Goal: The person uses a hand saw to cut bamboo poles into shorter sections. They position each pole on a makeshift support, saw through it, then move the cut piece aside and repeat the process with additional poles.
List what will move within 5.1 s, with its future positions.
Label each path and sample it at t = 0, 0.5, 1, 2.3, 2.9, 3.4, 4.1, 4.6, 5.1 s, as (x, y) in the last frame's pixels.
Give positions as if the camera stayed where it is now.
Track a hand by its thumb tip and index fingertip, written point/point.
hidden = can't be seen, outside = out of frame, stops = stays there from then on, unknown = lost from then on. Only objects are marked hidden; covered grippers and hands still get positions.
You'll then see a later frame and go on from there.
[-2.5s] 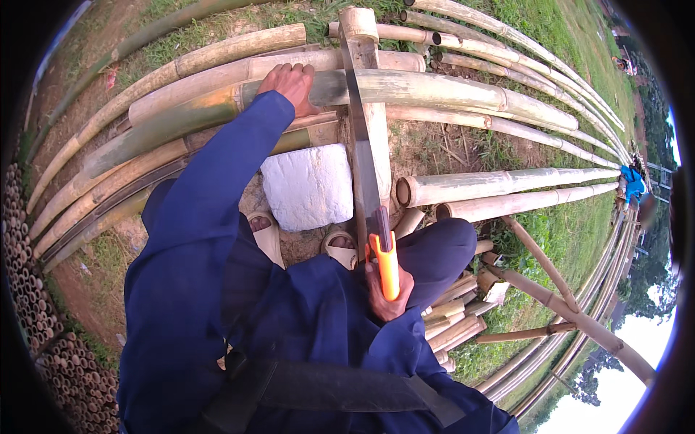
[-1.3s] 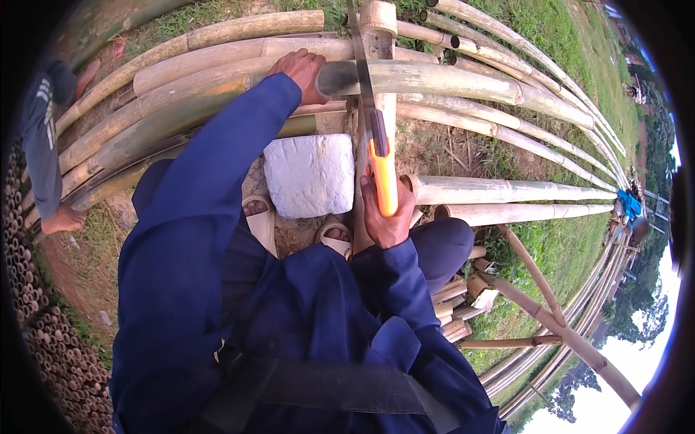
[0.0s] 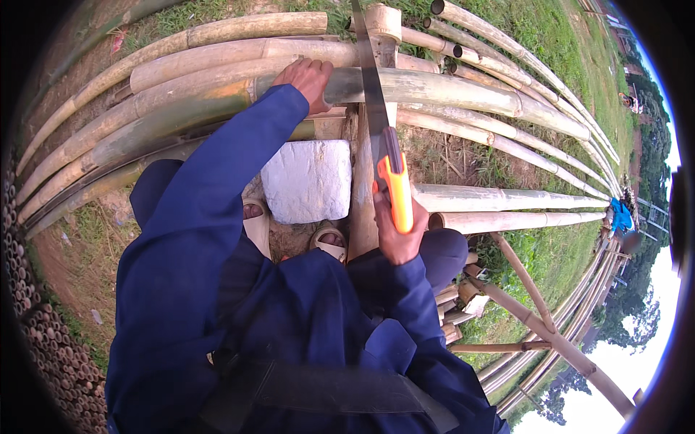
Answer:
hand saw with orange handle: (384, 139) (384, 134) (384, 171) (387, 219) (385, 170) (382, 143) (383, 184) (383, 197) (380, 198)
right hand: (378, 209)/(380, 200) (374, 203)/(375, 202) (378, 229)/(380, 220) (378, 268)/(385, 250) (376, 229)/(381, 223) (375, 211)/(377, 212) (374, 235)/(380, 223) (374, 240)/(382, 223) (373, 245)/(379, 226)

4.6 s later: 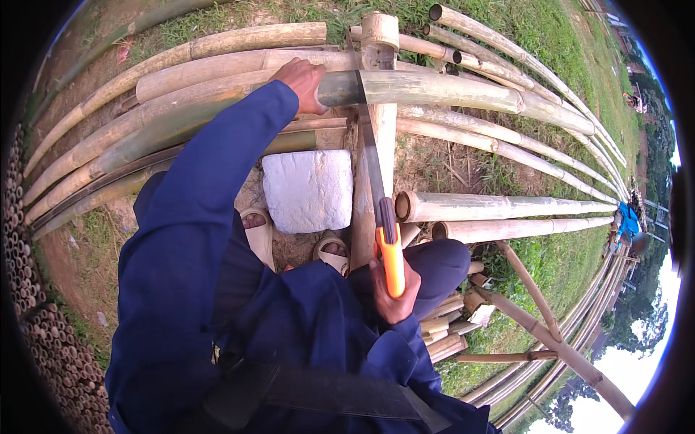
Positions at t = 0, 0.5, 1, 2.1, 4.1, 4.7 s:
hand saw with orange handle: (382, 206) (380, 207) (385, 228) (373, 127) (370, 115) (369, 109)
left hand: (322, 101)/(318, 71) (320, 116)/(322, 83) (324, 105)/(319, 74) (327, 108)/(323, 74) (335, 101)/(312, 66) (339, 92)/(313, 60)
right hand: (373, 249)/(381, 232) (372, 254)/(378, 235) (376, 270)/(382, 254) (362, 180)/(365, 183) (360, 166)/(362, 163) (353, 161)/(356, 160)

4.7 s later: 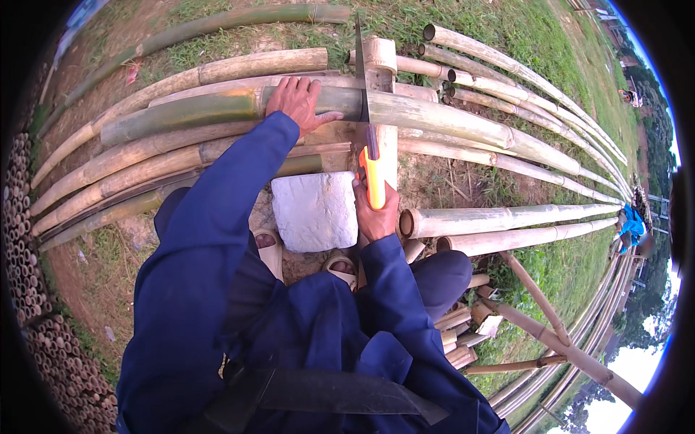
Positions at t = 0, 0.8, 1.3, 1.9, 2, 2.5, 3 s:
hand saw with orange handle: (368, 132) (370, 144) (376, 143) (382, 209) (385, 234) (387, 233) (379, 222)
right hand: (355, 183)/(358, 181) (359, 205)/(361, 206) (367, 202)/(368, 204) (369, 250)/(371, 243) (373, 277)/(376, 265) (375, 267)/(378, 254) (369, 260)/(373, 246)

